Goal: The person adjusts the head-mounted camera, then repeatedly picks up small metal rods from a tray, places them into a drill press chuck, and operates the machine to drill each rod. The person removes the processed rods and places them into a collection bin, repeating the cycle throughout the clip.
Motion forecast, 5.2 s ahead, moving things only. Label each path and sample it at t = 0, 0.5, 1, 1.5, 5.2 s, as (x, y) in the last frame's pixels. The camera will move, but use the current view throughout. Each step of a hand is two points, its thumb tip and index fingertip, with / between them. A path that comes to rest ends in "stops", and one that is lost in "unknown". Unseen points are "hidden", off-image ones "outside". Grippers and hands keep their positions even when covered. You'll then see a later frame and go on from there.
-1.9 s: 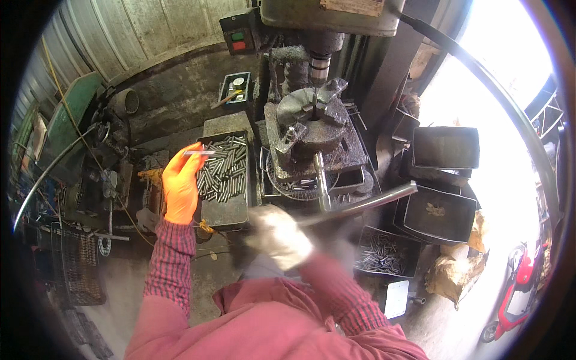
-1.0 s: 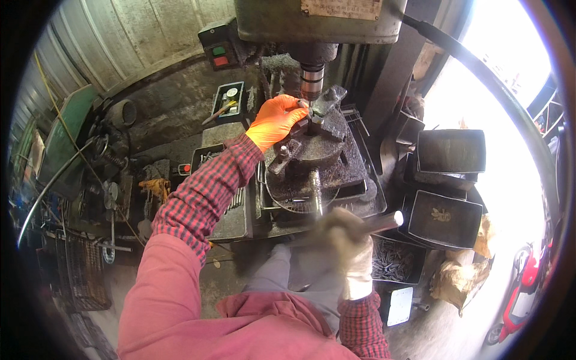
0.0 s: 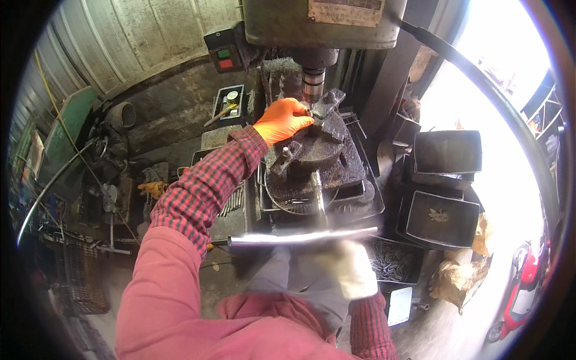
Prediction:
long drill press feed lever: (506, 110) (506, 110) (506, 110) (506, 110) (474, 155)
small metal rod: (308, 111) (311, 111) (311, 111) (311, 123) (311, 123)
left hand: (312, 125)/(306, 119) (315, 123)/(305, 119) (314, 122)/(307, 117) (282, 129)/(276, 107) (229, 269)/(224, 263)
right hand: (325, 256)/(328, 250) (274, 283)/(279, 247) (270, 293)/(266, 253) (372, 217)/(372, 207) (512, 322)/(494, 339)

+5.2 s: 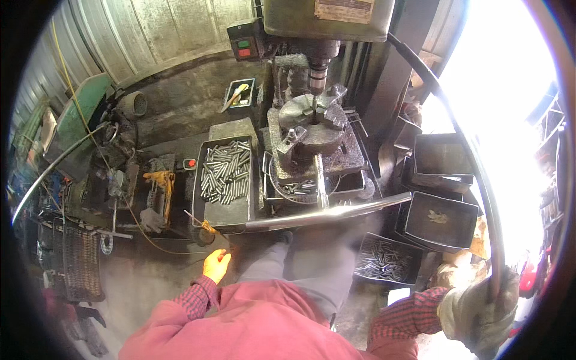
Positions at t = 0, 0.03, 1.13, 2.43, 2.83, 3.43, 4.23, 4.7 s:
long drill press feed lever: (464, 139) (464, 140) (457, 153) (461, 146) (463, 138) (471, 142) (481, 141) (488, 141)
left hand: (229, 256)/(224, 251) (228, 257)/(223, 252) (214, 272)/(211, 270) (218, 274)/(214, 272) (220, 276)/(214, 274) (222, 274)/(217, 272) (229, 259)/(226, 256) (232, 194)/(233, 186)
right hand: (515, 303)/(497, 320) (515, 295)/(498, 314) (485, 326)/(469, 323) (501, 263)/(487, 295) (508, 324)/(493, 315) (506, 316)/(496, 320) (523, 261)/(530, 277) (532, 265)/(537, 280)

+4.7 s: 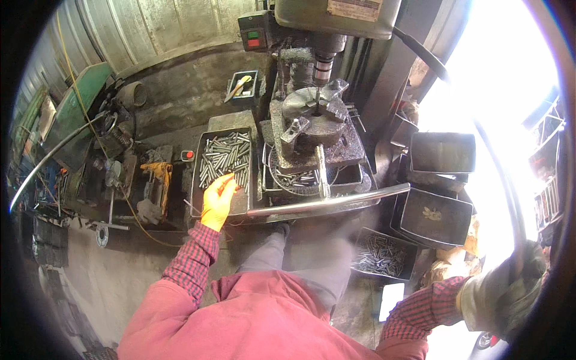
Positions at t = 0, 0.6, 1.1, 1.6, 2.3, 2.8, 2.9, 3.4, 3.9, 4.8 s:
long drill press feed lever: (484, 137) (494, 125) (501, 115) (492, 99) stops
small metal rod: (318, 106) (318, 106) (318, 97) (319, 95) (305, 85) (288, 80) (282, 77) (312, 91) (318, 97) (317, 96)
left hand: (232, 183)/(234, 176) (258, 151)/(256, 136) (317, 105)/(313, 101) (322, 105)/(315, 103) (304, 84)/(306, 83) (290, 89)/(292, 80) (281, 79)/(285, 77) (313, 93)/(316, 92) (317, 106)/(316, 102) (319, 103)/(314, 99)

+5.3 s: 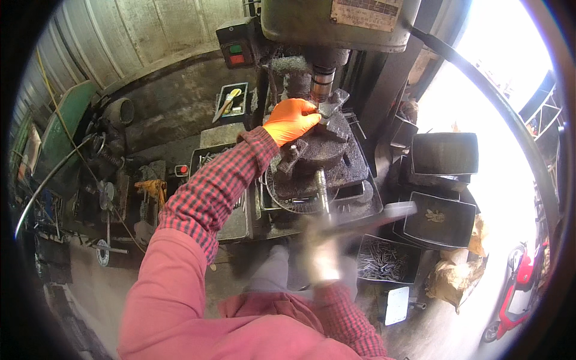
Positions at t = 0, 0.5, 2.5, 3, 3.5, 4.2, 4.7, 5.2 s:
long drill press feed lever: (506, 113) (506, 113) hidden hidden (490, 158) (481, 166) (473, 165) (467, 167)
small wooden-handled brush: (226, 103) (226, 103) (257, 98) (223, 98) (224, 105) stops
left hand: (319, 116)/(313, 117) (284, 134)/(278, 115) (236, 108)/(237, 104) (212, 106)/(210, 101) (209, 142)/(196, 130) (216, 267)/(217, 266) (207, 284)/(209, 289) (207, 277)/(209, 283)
right hand: (308, 232)/(307, 217) (390, 204)/(403, 193) unknown

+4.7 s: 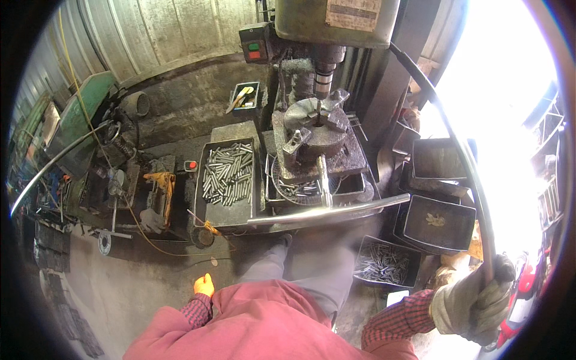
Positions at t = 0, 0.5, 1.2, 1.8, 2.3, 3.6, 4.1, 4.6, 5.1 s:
long drill press feed lever: (460, 148) (454, 150) (449, 151) (452, 142) (456, 137) (467, 131) (479, 127) (489, 126) (500, 126)
right hand: (498, 262)/(493, 286) (499, 274)/(480, 293) (489, 297)/(471, 306) (505, 253)/(495, 282) (509, 257)/(493, 286) (523, 250)/(525, 273) (532, 251)/(539, 268) unknown

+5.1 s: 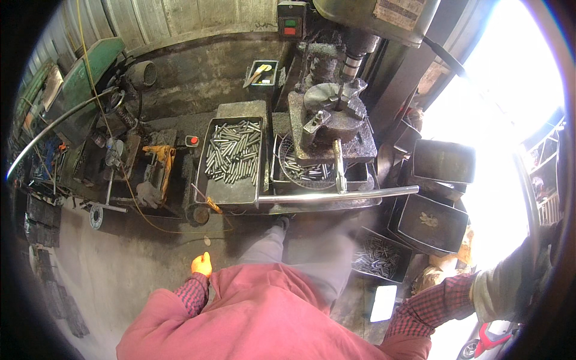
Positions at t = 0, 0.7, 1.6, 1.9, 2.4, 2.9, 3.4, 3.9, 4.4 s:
T-handle chuck wrench: (342, 195) (332, 207) (339, 224) (338, 213) (344, 213) (341, 205) (337, 200) stops
long drill press feed lever: (509, 135) (494, 97) stops
left hand: (206, 253)/(207, 259) (206, 251)/(205, 252) (211, 164)/(206, 154) (214, 167)/(211, 163) (217, 170)/(211, 169) (221, 163)/(214, 164) (328, 85)/(329, 83) (337, 96)/(334, 96) (337, 101)/(333, 96)
right hand: (547, 242)/(536, 265) (308, 152)/(316, 157) (351, 209)/(361, 190) (398, 194)/(390, 181) (405, 186)/(396, 172) (395, 183)/(387, 168) (396, 186)/(389, 174) (417, 182)/(414, 166) (278, 185)/(278, 174)

